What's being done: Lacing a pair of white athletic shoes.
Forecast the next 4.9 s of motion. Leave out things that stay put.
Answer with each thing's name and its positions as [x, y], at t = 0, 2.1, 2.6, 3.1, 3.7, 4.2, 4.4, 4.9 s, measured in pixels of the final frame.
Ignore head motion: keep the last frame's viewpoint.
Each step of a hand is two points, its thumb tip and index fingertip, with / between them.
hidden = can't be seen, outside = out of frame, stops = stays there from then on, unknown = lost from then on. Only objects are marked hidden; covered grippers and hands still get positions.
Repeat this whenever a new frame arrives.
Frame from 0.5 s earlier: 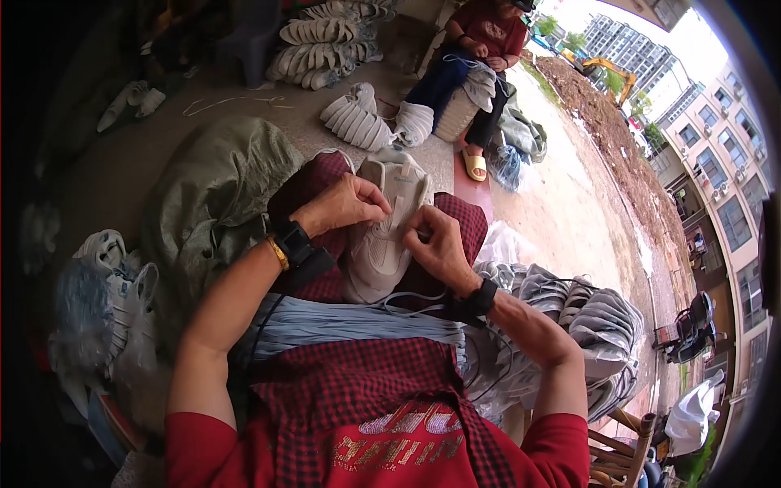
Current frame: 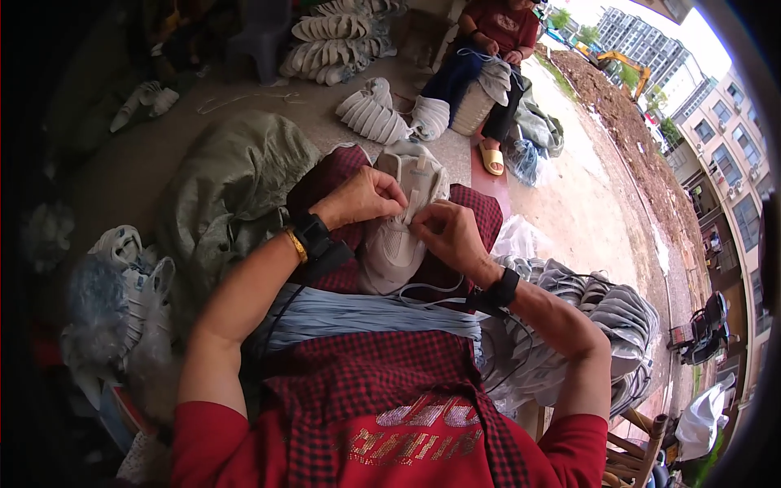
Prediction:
light blue shoelace: [403, 223] [399, 221] [403, 225] [402, 223] [478, 257] [540, 313] [563, 358] [430, 230]
right hand: [414, 229]/[418, 225] [498, 253]/[497, 249] [436, 244]/[433, 228] [452, 249]/[454, 244] [686, 307]/[687, 300] [722, 338]/[726, 328] [729, 343]/[734, 333] [540, 225]/[542, 226]

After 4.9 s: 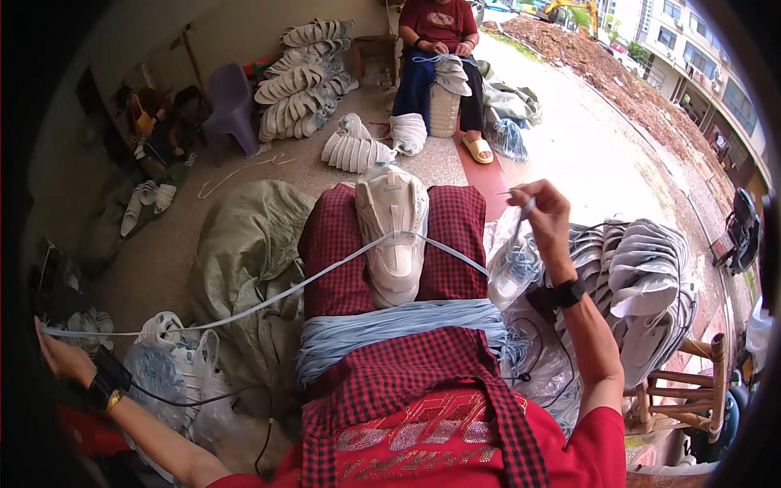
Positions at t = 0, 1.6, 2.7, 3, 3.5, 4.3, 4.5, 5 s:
right hand: [516, 193]/[519, 193] [415, 237]/[414, 234] [422, 237]/[418, 227] [415, 240]/[410, 232] [413, 244]/[383, 239] [397, 229]/[399, 221] [388, 234]/[392, 222] [392, 195]/[400, 192]

